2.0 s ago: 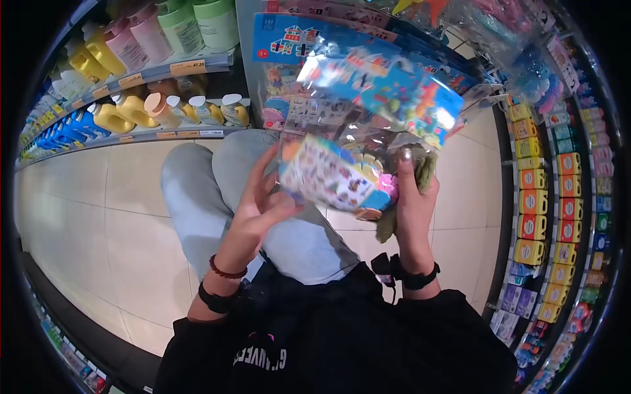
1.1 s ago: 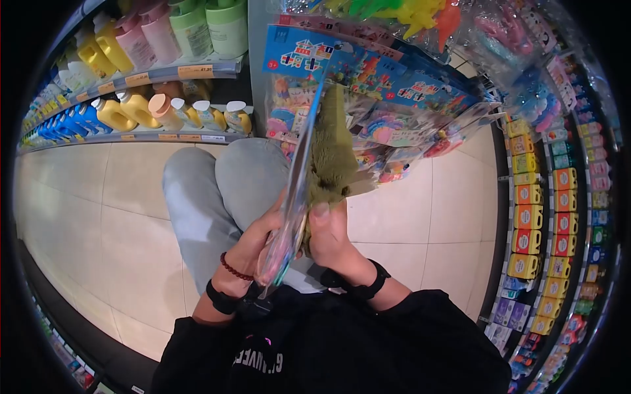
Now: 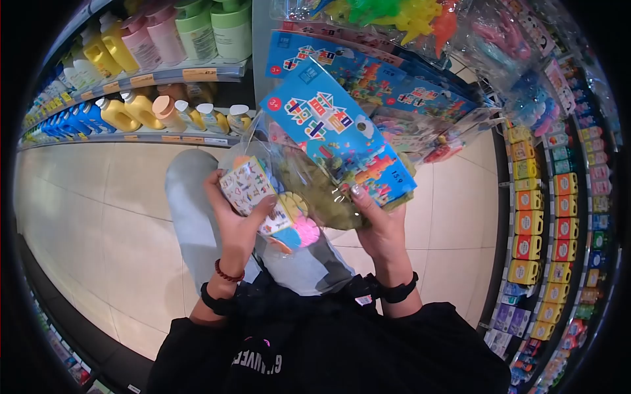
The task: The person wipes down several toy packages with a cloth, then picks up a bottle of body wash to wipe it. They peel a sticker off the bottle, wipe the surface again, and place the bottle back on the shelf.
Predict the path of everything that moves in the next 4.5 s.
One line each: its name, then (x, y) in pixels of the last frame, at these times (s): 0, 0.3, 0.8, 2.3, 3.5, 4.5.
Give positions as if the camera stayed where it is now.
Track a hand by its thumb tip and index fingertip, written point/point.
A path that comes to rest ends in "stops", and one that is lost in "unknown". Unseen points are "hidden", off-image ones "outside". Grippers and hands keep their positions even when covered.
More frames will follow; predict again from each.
green cloth: (325, 192) (365, 190) (378, 120) (446, 128) (432, 184) (269, 111)
toy bag with blue header: (311, 167) (329, 172) (327, 116) (315, 95) stops
toy bag with blue header: (414, 113) (414, 113) (414, 113) (408, 116) (372, 205) (263, 209)
left hand: (263, 194)/(231, 170) (260, 209)/(272, 196) (243, 162)/(266, 145) (256, 173)/(255, 149) (365, 255)/(366, 189) (210, 213)/(254, 180)
right hand: (359, 193)/(368, 154) (381, 166)/(396, 143) (389, 82)/(379, 80) (457, 109)/(464, 91) (450, 182)/(436, 156) (283, 149)/(295, 114)

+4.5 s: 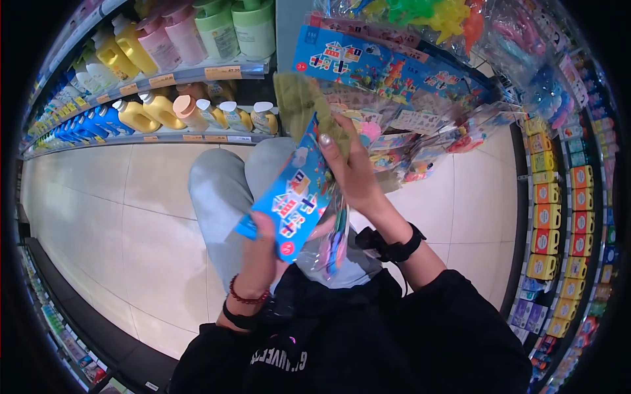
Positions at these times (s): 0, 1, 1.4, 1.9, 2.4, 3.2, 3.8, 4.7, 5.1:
green cloth: (304, 106) (290, 196) (324, 148) (336, 213) (344, 221) (362, 153) (409, 163) (484, 158) (478, 180)
toy bag with blue header: (306, 202) (265, 147) (278, 170) (309, 178) (275, 164) (332, 225) (321, 192) (378, 146) (351, 107)
left hand: (254, 207)/(293, 174) (258, 203)/(268, 185) (249, 199)/(280, 171) (265, 199)/(270, 201) (236, 191)/(228, 199) (269, 202)/(269, 206) (271, 180)/(270, 182) (336, 126)/(330, 129) (297, 86)/(295, 100)
right hand: (320, 143)/(329, 109) (278, 247)/(265, 196) (330, 168)/(336, 140) (346, 186)/(325, 180) (338, 249)/(313, 227) (410, 182)/(374, 146) (382, 184)/(389, 144) (519, 161)/(510, 148) (506, 171)/(504, 166)

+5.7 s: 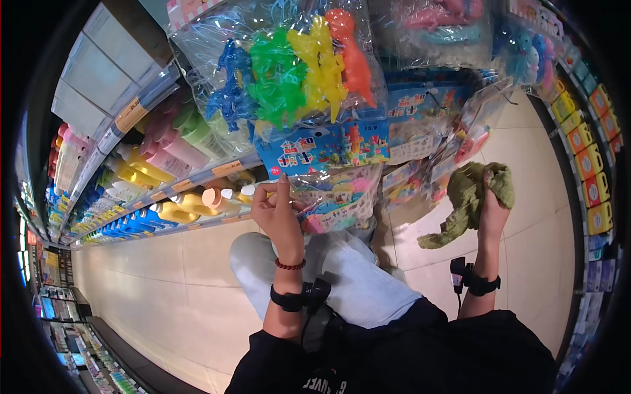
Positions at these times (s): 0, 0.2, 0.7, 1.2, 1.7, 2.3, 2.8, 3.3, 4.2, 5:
green cloth: (473, 197) (465, 199) (439, 197) (444, 139) (448, 139) (461, 141) (471, 161) (420, 251) (386, 235) (410, 191)
toy bag with blue header: (419, 120) (419, 120) (419, 120) (417, 127) (419, 135) (424, 144) (426, 159) (407, 238) (362, 258) (377, 252)
left hand: (282, 177)/(284, 189) (278, 178)/(282, 192) (285, 194)/(274, 190) (384, 227)/(373, 190) (374, 226)/(368, 193) (375, 227)/(375, 199) (379, 228)/(377, 200) (399, 283)/(390, 224) (319, 277)/(351, 254) (293, 264)/(314, 277)
right hand: (486, 176)/(489, 167) (471, 176)/(471, 171) (437, 184)/(451, 142) (435, 124)/(433, 93) (431, 107)/(435, 101) (439, 104)/(449, 96) (440, 114)/(449, 92) (391, 242)/(401, 204) (354, 244)/(366, 191) (412, 225)/(392, 206)

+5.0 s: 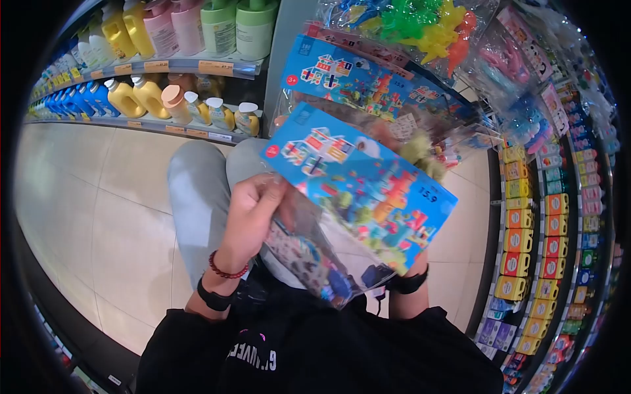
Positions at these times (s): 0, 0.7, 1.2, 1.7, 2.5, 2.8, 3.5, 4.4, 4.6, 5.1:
green cloth: (422, 156) (365, 208) (395, 177) (267, 211) (387, 170) (363, 210) (360, 238) (460, 208) (492, 200) (493, 191)
toy bag with blue header: (340, 207) (307, 170) (295, 174) (273, 145) (278, 200) (314, 197) (314, 199) (453, 172) (488, 173) (483, 163)
left hand: (280, 175)/(290, 201) (260, 163)/(268, 166) (275, 239)/(277, 174) (253, 218)/(248, 181) (194, 195)/(240, 169) (262, 198)/(271, 171) (269, 201)/(265, 172) (331, 238)/(344, 208) (302, 212)/(308, 185) (301, 212)/(304, 192)
right hand: (413, 183)/(397, 162) (327, 214)/(332, 200) (419, 186)/(415, 169) (238, 315)/(223, 233) (394, 180)/(376, 165) (328, 229)/(321, 206) (344, 239)/(340, 200) (475, 199)/(473, 184) (505, 193)/(503, 184) (501, 183)/(496, 172)

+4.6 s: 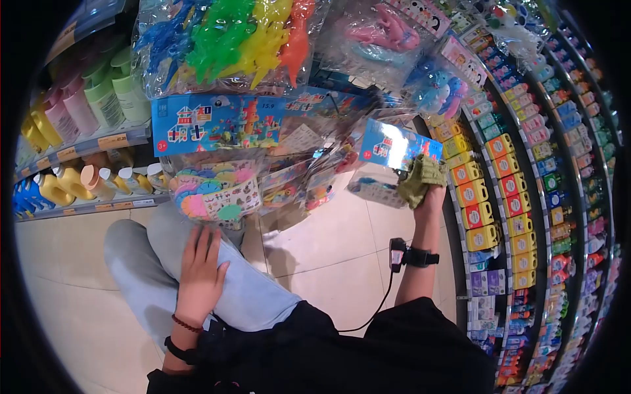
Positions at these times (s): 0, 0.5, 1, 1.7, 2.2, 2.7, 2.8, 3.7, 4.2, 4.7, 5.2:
green cloth: (421, 179) (420, 168) (426, 171) (314, 107) (304, 123) (307, 131) (309, 131) (252, 273) (266, 225) (215, 240) (265, 231)
toy bag with blue header: (394, 165) (393, 153) (377, 132) stops
toy bag with blue header: (306, 123) (306, 123) (306, 123) (297, 131) (298, 145) (290, 157) (293, 161) (253, 272) (212, 258) (191, 259) (200, 245)
right hand: (432, 168)/(428, 159) (426, 157)/(418, 148) (426, 164)/(432, 154) (316, 114)/(322, 87) (308, 110)/(307, 92) (310, 118)/(319, 99) (314, 120)/(322, 100) (258, 283)/(256, 264) (249, 243)/(249, 215) (194, 269)/(192, 244) (251, 229)/(250, 205)

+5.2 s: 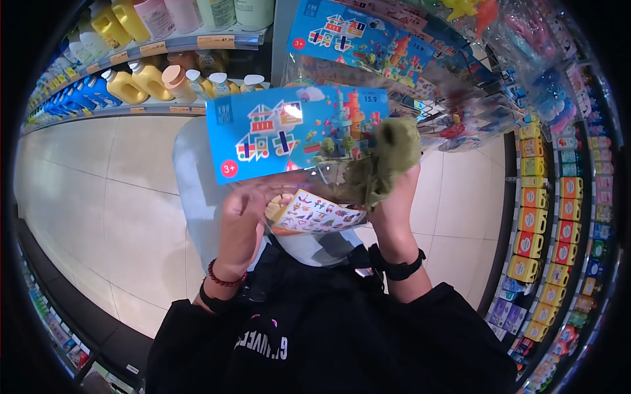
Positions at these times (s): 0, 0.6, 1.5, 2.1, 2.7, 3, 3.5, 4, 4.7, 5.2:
green cloth: (386, 163) (335, 239) (413, 162) (380, 189) (433, 169) (504, 189) (512, 165) (506, 165) (513, 110) (484, 70)
toy bag with blue header: (301, 158) (284, 189) (302, 157) (304, 142) (352, 194) (459, 169) (498, 146) (492, 147) (483, 137) (483, 137)
left hand: (241, 193)/(275, 172) (212, 156)/(236, 153) (253, 186)/(276, 160) (316, 205)/(297, 165) (343, 240)/(363, 214) (343, 225)/(349, 196) (295, 183)/(300, 156) (294, 184)/(301, 157) (299, 186)/(302, 159) (299, 185)/(304, 159)
right hand: (373, 155)/(379, 132) (313, 260)/(284, 213) (420, 152)/(407, 133) (330, 177)/(324, 165) (417, 167)/(413, 151) (503, 175)/(498, 159) (525, 156)/(521, 148) (518, 152)/(513, 146) (497, 110)/(502, 99) (480, 74)/(477, 59)

